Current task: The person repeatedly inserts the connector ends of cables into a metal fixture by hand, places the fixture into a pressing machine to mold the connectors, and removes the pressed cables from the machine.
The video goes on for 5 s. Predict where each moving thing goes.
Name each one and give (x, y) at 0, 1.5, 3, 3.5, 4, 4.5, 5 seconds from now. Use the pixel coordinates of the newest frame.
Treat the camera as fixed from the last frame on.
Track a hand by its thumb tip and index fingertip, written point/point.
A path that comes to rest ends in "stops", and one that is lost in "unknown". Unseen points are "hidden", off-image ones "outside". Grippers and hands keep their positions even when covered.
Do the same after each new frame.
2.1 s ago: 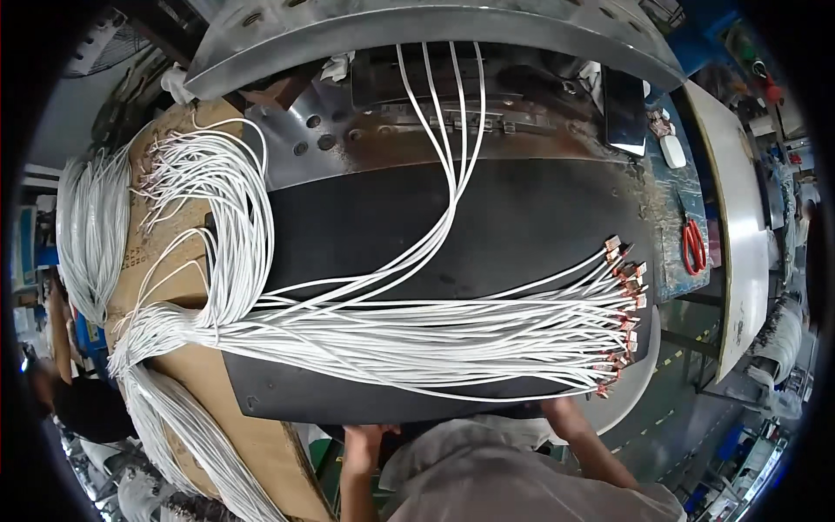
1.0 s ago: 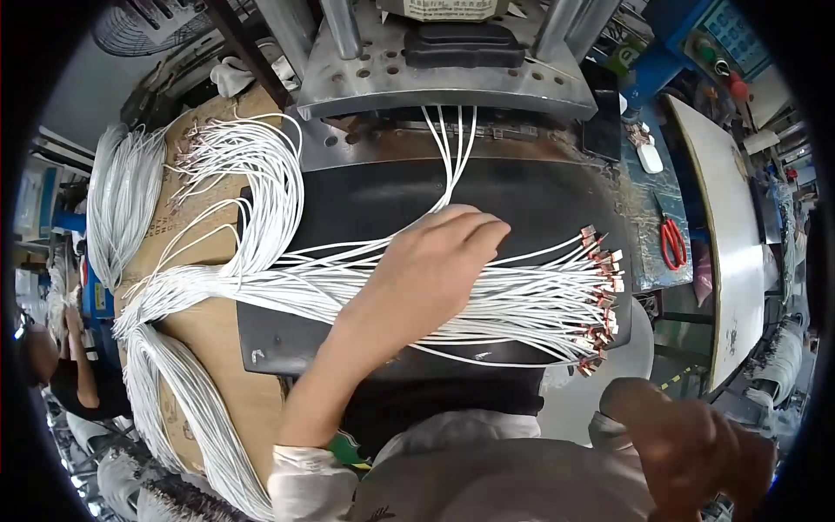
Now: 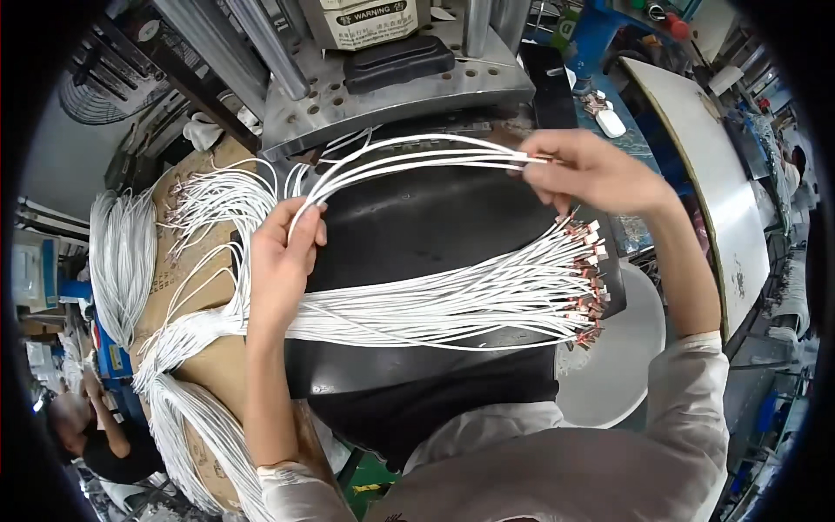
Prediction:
four white cables with connectors: (404, 154) (450, 306) (471, 300) (474, 296) (483, 278) (484, 263) (484, 263)
metal fixture bar: hidden (431, 152) (447, 185) (452, 194) (450, 183) (465, 178) (465, 178)
left hand: (309, 208)/(322, 209) (476, 233)/(472, 217) (464, 222)/(471, 220) (462, 216)/(469, 227) (434, 189)/(422, 220) (396, 136)/(402, 109) (417, 136)/(406, 134)
right hand: (529, 181)/(512, 176) (473, 168)/(465, 188) (475, 214)/(467, 193) (478, 215)/(470, 193) (471, 194)/(462, 171) (455, 75)/(453, 61) (439, 71)/(443, 56)

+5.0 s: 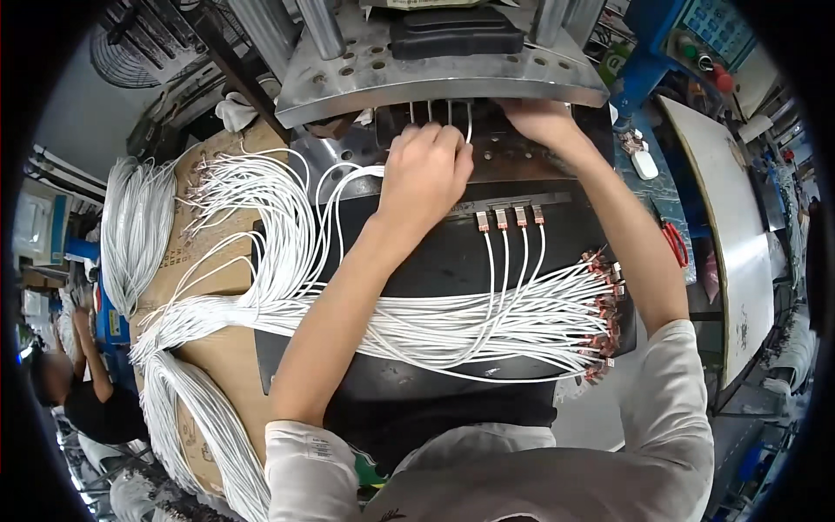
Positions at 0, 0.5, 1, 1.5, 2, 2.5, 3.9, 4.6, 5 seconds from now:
four white cables with connectors: (511, 287) (511, 287) (485, 284) (435, 219) (429, 215) (442, 220) (442, 220) (442, 220) (432, 205)
metal fixture bar: (506, 204) (506, 204) (479, 206) hidden hidden hidden hidden hidden hidden
left hand: (466, 154)/(455, 150) (271, 192)/(253, 169) (542, 281)/(514, 257) (477, 146)/(456, 154) (472, 163)/(451, 142) (364, 416)/(387, 399) (360, 416)/(350, 390) (378, 403)/(390, 401) (428, 252)/(440, 225)
right hand: (493, 90)/(498, 76) (504, 164)/(501, 147) (530, 210)/(518, 195) (500, 90)/(498, 70) (488, 126)/(484, 98) (548, 412)/(552, 395) (574, 382)/(547, 369) (555, 372)/(518, 363) (499, 389)/(470, 327)

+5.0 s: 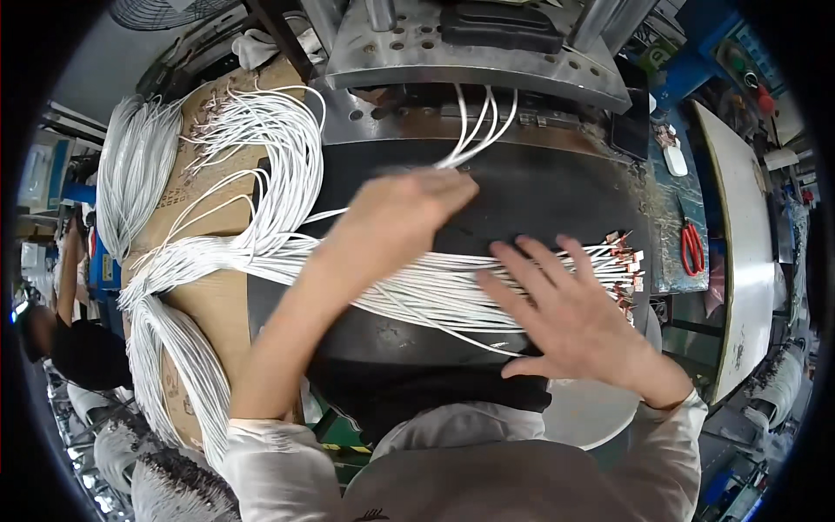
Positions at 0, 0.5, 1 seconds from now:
four white cables with connectors: (457, 157) (356, 114) (356, 114)
small bunch of white cables: hidden (514, 266) (490, 182)
left hand: (447, 205)/(463, 179) (400, 274)/(411, 250) (396, 201)/(396, 191)
right hand: (505, 365)/(484, 292) (623, 284)/(600, 236) (605, 266)/(586, 236)

